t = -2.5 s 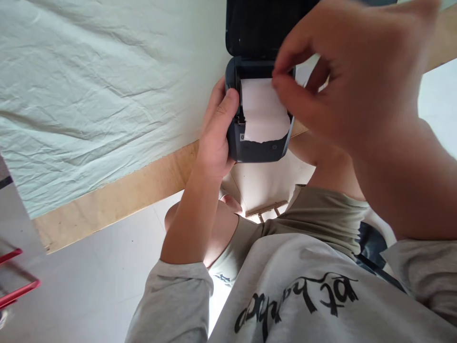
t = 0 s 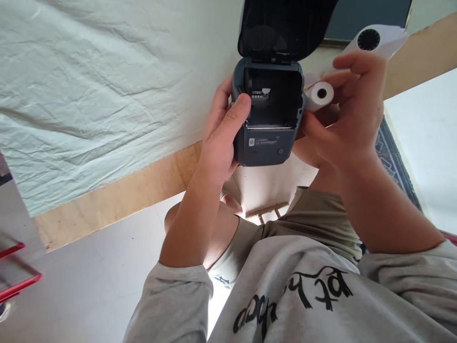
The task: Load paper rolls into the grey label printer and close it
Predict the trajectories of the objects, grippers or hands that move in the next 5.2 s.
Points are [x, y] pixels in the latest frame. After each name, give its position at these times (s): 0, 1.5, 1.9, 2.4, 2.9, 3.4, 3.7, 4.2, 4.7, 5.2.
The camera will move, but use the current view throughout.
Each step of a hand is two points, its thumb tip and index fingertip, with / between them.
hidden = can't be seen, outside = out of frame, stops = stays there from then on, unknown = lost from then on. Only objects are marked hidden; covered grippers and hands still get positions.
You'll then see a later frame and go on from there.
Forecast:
grey label printer: [268, 105] [267, 105] [266, 106] [268, 104] [272, 108] [267, 107] [262, 106] [249, 110] [250, 111] [246, 109]
thick paper roll with small core: [319, 95] [332, 84] [275, 100] [275, 112] hidden hidden hidden hidden hidden [249, 112]
left hand: [246, 88]/[251, 73] [249, 87]/[256, 78] [248, 87]/[256, 82] [272, 131]/[255, 68] [274, 119]/[259, 74] [269, 101]/[260, 87] [258, 105]/[254, 72] [217, 103]/[233, 101] [210, 92]/[232, 95] [223, 93]/[234, 93]
right hand: [307, 120]/[329, 66] [314, 118]/[328, 59] [294, 112]/[292, 110] [315, 93]/outside unknown

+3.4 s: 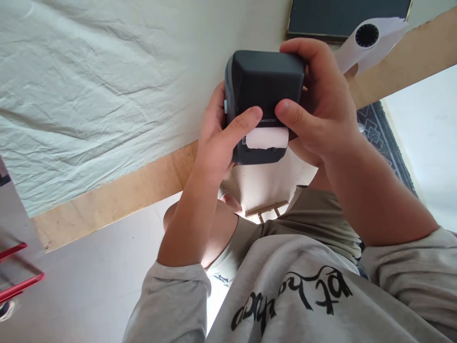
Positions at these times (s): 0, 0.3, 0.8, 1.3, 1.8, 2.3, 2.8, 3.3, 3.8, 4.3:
grey label printer: [264, 106] [258, 105] [245, 109] [246, 110] [241, 108] stops
thin paper roll with wide black core: [360, 47] [360, 47] [360, 47] [360, 47] [360, 47] [360, 47] [360, 47] [360, 47] [358, 50] [265, 93]
thick paper roll with small core: hidden hidden hidden hidden [244, 110] [251, 115] [272, 96] [291, 80] stops
left hand: [265, 99]/[256, 85] [254, 104]/[249, 70] [212, 102]/[228, 100] [205, 90]/[228, 94] [218, 91]/[230, 91] [220, 93]/[240, 95] [219, 91]/[232, 95] [218, 91]/[233, 91] [219, 92]/[236, 93] [215, 95]/[231, 96]
right hand: [275, 114]/[279, 54] [271, 120]/[273, 48] [264, 113]/[260, 51] [253, 134]/[266, 45] unknown

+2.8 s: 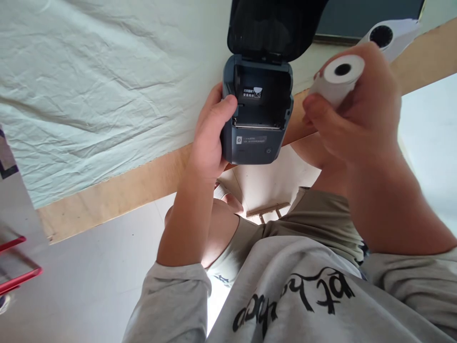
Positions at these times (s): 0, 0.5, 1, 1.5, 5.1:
thin paper roll with wide black core: [381, 38] [381, 38] [370, 50] [288, 82] [257, 121]
thick paper roll with small core: [287, 92] [305, 77] stops
left hand: [235, 84]/[247, 90] [234, 85]/[247, 86] [234, 86]/[250, 88] [231, 89]/[246, 90] [210, 85]/[235, 98]

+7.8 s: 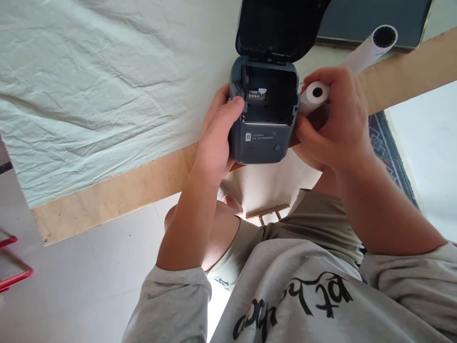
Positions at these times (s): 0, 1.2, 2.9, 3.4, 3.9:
thick paper roll with small core: [313, 96] [297, 82] hidden hidden hidden
left hand: [239, 91]/[249, 87] [254, 98]/[252, 89] [265, 104]/[256, 90] [233, 99]/[255, 103] [228, 83]/[254, 94]
right hand: [302, 122]/[305, 89] [298, 107]/[312, 69] [278, 116]/[281, 62] unknown

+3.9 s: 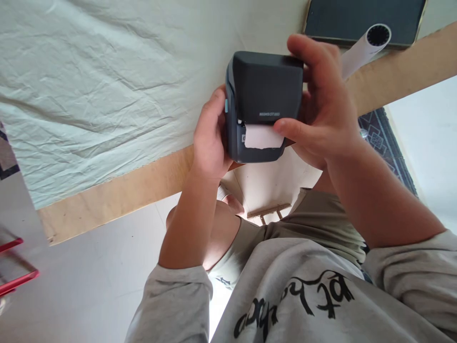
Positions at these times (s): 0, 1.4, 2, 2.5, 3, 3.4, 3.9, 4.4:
thin paper roll with wide black core: [366, 49] [366, 49] [366, 49] [346, 73] [281, 86] [262, 109] [267, 111] hidden
thick paper roll with small core: hidden [344, 85] [308, 81] stops
left hand: [225, 83]/[251, 93] [239, 88]/[255, 94] [240, 90]/[256, 93] [240, 89]/[253, 95] [253, 102]/[253, 90] [257, 109]/[243, 70] [261, 125]/[244, 70] [257, 95]/[259, 96]

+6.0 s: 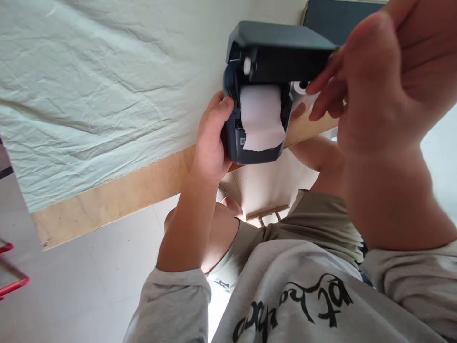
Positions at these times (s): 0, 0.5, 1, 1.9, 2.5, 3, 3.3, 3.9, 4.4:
thin paper roll with wide black core: [261, 107] [262, 108] [290, 95] [369, 56] stops
thick paper roll with small core: [301, 90] [301, 90] [301, 90] [305, 84] [307, 97] [280, 87] [261, 100] [266, 112] hidden
left hand: [224, 82]/[244, 98] [234, 90]/[250, 96] [234, 90]/[248, 99] [233, 92]/[253, 97] [234, 93]/[250, 98] [240, 92]/[253, 100] [243, 93]/[252, 97] [256, 140]/[239, 76] [264, 130]/[246, 82]
right hand: [369, 14]/[336, 91] [269, 112]/[261, 83] unknown

